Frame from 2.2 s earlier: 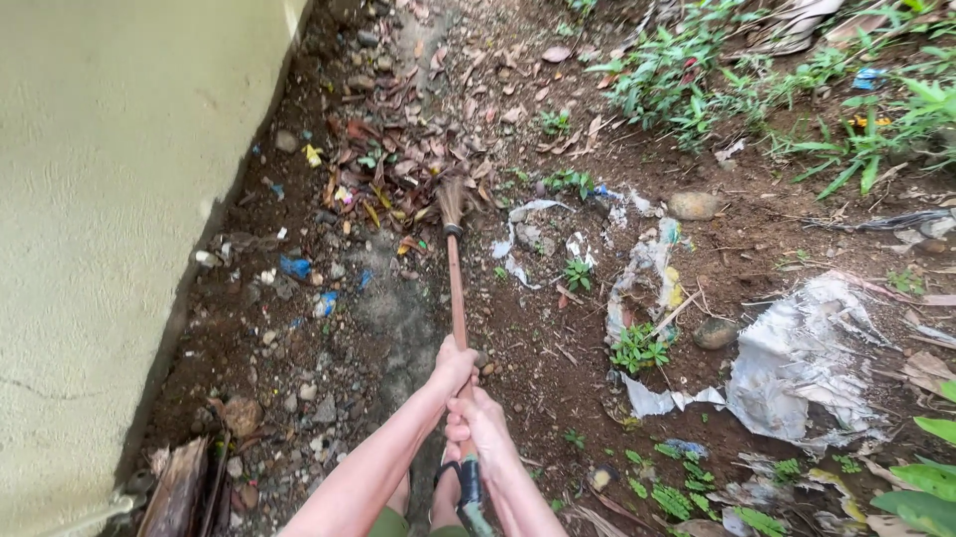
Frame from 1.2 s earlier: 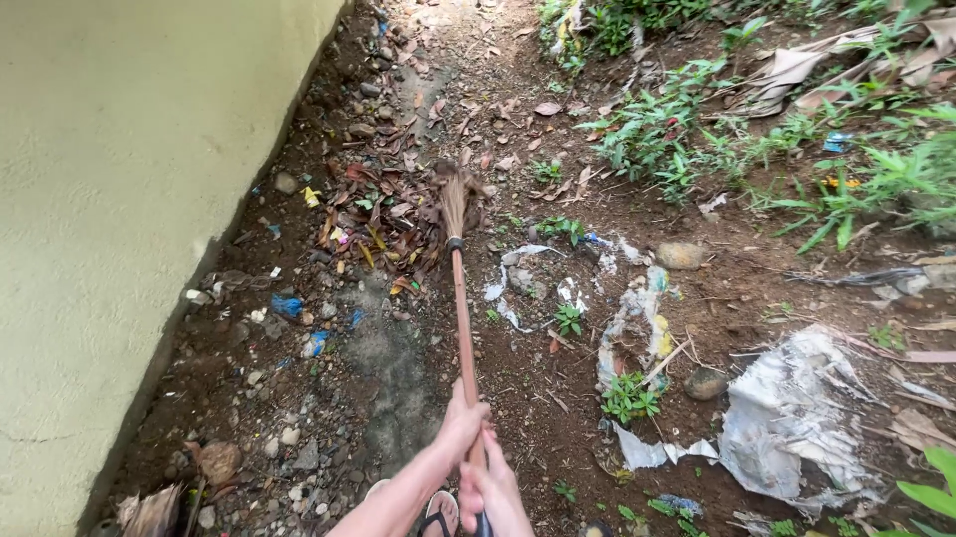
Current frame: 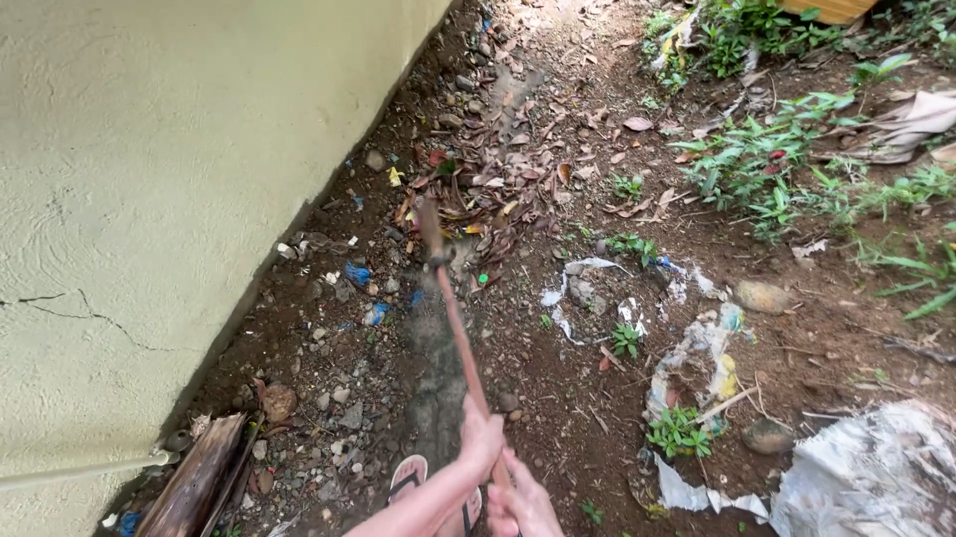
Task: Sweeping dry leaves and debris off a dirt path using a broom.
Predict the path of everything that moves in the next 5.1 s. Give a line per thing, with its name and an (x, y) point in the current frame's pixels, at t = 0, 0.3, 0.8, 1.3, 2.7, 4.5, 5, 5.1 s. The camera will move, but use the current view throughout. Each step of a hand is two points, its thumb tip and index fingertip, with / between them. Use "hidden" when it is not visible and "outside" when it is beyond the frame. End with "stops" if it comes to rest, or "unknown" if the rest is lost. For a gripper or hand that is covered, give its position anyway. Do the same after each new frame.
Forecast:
stick broom with wooden handle: (465, 355) (467, 338) (424, 342) (461, 314) (500, 401) outside outside outside
pile of dry leaves: (471, 191) (463, 190) (465, 183) (476, 180) (510, 211) (442, 299) (480, 367) (491, 338)
left hand: (499, 410)/(475, 383) (486, 371)/(475, 359) (459, 397)/(436, 375) (482, 366)/(457, 340) (520, 430)/(514, 430) outside outside outside
right hand: (496, 481)/(509, 443) (474, 433)/(481, 404) (456, 463)/(467, 427) (468, 434)/(489, 396) (518, 488)/(519, 469) outside outside outside

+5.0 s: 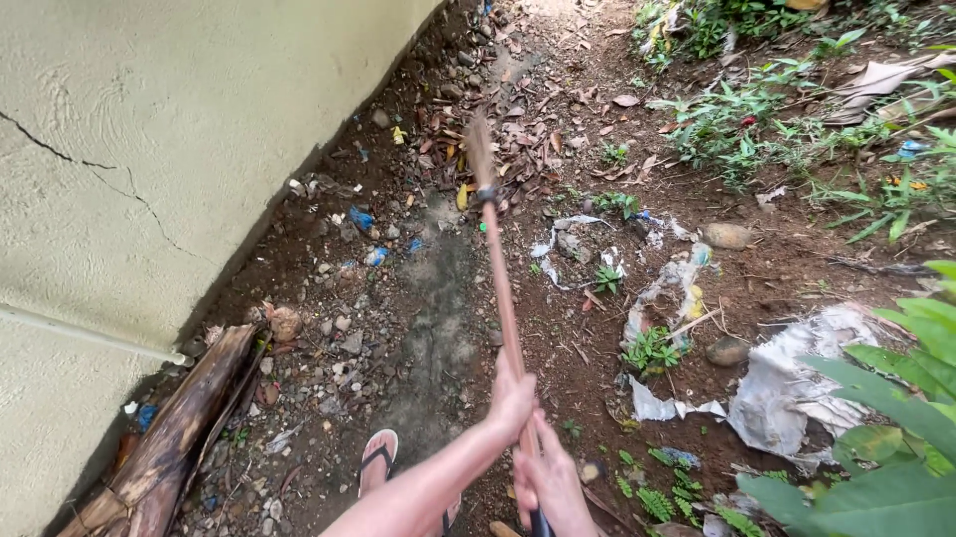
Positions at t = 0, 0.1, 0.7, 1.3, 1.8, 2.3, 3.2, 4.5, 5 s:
stick broom with wooden handle: (508, 321) (492, 348) (495, 332) (478, 293) (487, 332) (491, 260) (447, 270) (374, 262) (427, 282)
pile of dry leaves: (485, 146) (493, 143) (487, 156) (488, 129) (493, 128) (478, 108) (441, 102) (443, 101) (458, 105)
left hand: (530, 380)/(503, 341) (522, 405)/(497, 374) (508, 365)/(501, 350) (492, 328)/(482, 319) (506, 366)/(485, 351) (502, 306)/(488, 284) (457, 319)/(446, 298) (396, 309)/(385, 299) (451, 332)/(429, 317)
right hand: (520, 450)/(541, 415) (522, 476)/(531, 439) (493, 420)/(510, 387) (481, 371)/(493, 349) (495, 404)/(503, 384) (472, 350)/(500, 328) (427, 362)/(453, 341) (377, 347)/(397, 327) (439, 381)/(454, 357)

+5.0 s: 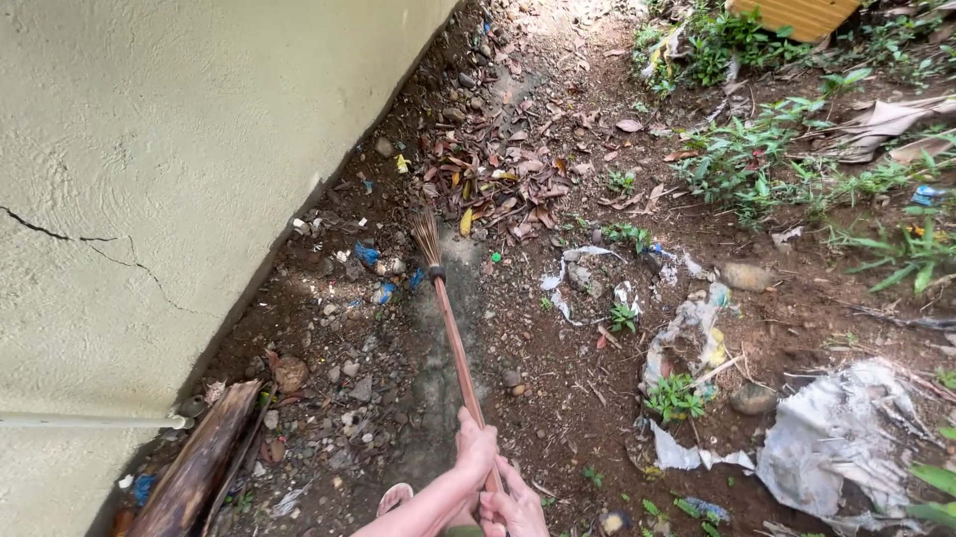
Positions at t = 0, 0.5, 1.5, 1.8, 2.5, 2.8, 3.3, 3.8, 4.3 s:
stick broom with wooden handle: (462, 370) (542, 329) (551, 268) (563, 218) (482, 259) (486, 250) (538, 252) (547, 281) (584, 243)
pile of dry leaves: (493, 179) (519, 155) (549, 126) (553, 114) (530, 121) (524, 116) (531, 116) (547, 129) (555, 134)
left hand: (489, 427)/(462, 406) (561, 375)/(545, 365) (557, 301)/(544, 294) (569, 263)/(552, 247) (493, 296)/(480, 289) (510, 310)/(485, 295) (549, 290)/(537, 285) (575, 339)/(551, 325) (592, 278)/(580, 271)
right hand: (486, 497)/(496, 459) (575, 410)/(568, 393) (576, 317)/(570, 304) (569, 292)/(576, 278) (500, 317)/(501, 302) (515, 351)/(517, 330) (558, 305)/(554, 297) (589, 370)/(590, 353) (600, 295)/(599, 285)

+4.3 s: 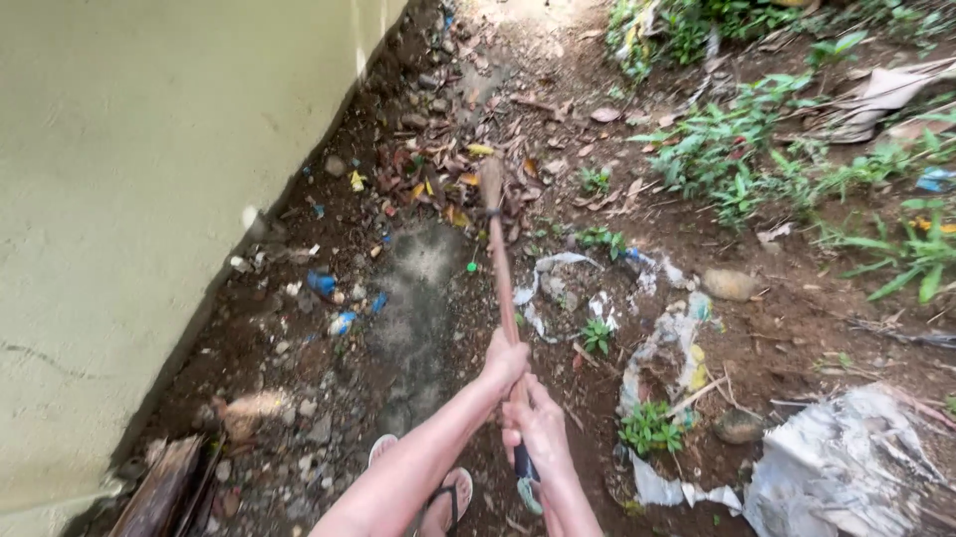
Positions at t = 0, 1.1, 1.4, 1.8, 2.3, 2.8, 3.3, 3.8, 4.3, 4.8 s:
stick broom with wooden handle: (508, 313) (519, 327) (457, 380) (417, 376) (417, 357) (422, 337) (423, 336) (410, 327) (420, 300) (442, 265)
pile of dry leaves: (463, 179) (461, 173) (459, 169) (429, 164) (413, 177) (425, 174) (436, 152) (405, 158) (392, 146) (433, 114)
left hand: (524, 348)/(513, 336) (534, 371)/(514, 345) (490, 415)/(472, 407) (445, 408)/(431, 398) (447, 411)/(418, 391) (456, 383)/(440, 373) (458, 355)/(459, 361) (450, 344)/(450, 349) (454, 325)/(442, 324) (473, 285)/(462, 290)
right hand: (512, 403)/(520, 375) (523, 440)/(545, 406) (487, 471)/(494, 444) (434, 476)/(444, 435) (445, 493)/(455, 447) (455, 456)/(460, 417) (439, 400)/(451, 393) (421, 360)/(418, 362) (418, 357)/(421, 353) (460, 317)/(458, 313)

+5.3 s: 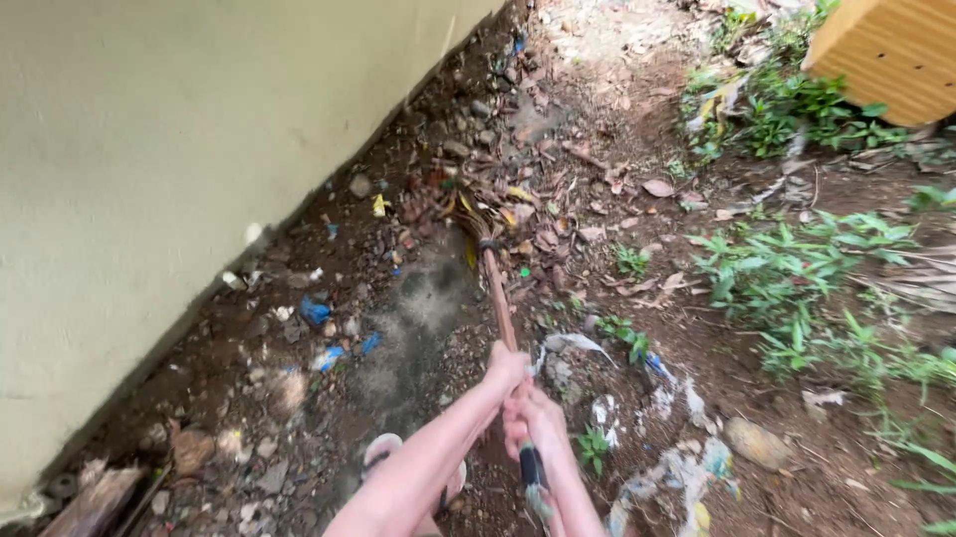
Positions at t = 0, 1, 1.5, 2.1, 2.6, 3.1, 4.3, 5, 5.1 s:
stick broom with wooden handle: (508, 331) (471, 302) (433, 305) (449, 328) (479, 316) (507, 388) (521, 307) (448, 343) (452, 339)
pile of dry leaves: (493, 216) (481, 177) (483, 175) (483, 189) (514, 194) (519, 203) (540, 181) (519, 175) (514, 182)
left hand: (524, 358)/(513, 351) (488, 345)/(476, 331) (458, 330)/(443, 321) (476, 374)/(455, 353) (495, 357)/(480, 337) (531, 439)/(517, 425) (530, 342)/(522, 330) (465, 389)/(452, 380) (471, 380)/(456, 369)
right hand: (509, 402)/(507, 395) (465, 390)/(464, 378) (443, 370)/(442, 363) (468, 433)/(466, 412) (472, 416)/(472, 394) (525, 494)/(518, 481) (510, 381)/(508, 378) (453, 452)/(450, 436) (459, 440)/(456, 429)

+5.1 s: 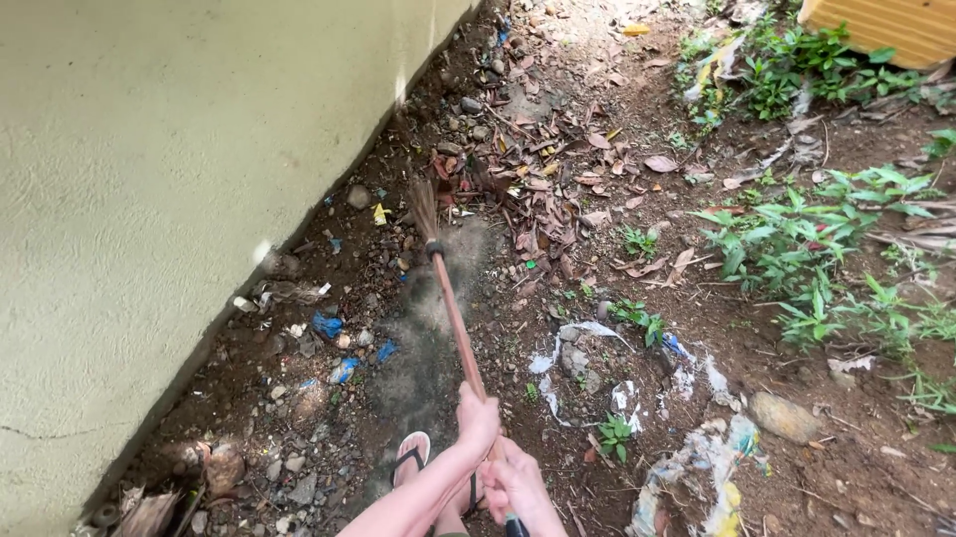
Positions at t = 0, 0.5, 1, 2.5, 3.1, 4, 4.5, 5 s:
stick broom with wooden handle: (468, 358) (470, 366) (518, 312) (586, 333) (590, 390) (534, 389) (533, 401) (527, 409)
pile of dry leaves: (518, 186) (511, 187) (517, 186) (524, 183) (527, 177) (577, 184) (571, 206) (533, 204)
left hand: (492, 398)/(475, 387) (500, 404)/(488, 397) (535, 371)/(518, 351) (602, 385)/(578, 362) (606, 425)/(590, 415) (545, 412)/(537, 415) (546, 424)/(542, 437) (523, 463)/(514, 449)
right hand: (484, 467)/(480, 455) (498, 458)/(493, 443) (513, 441)/(515, 412) (578, 456)/(574, 442) (600, 484)/(597, 489) (539, 461)/(535, 467) (548, 469)/(539, 476) (503, 506)/(473, 522)

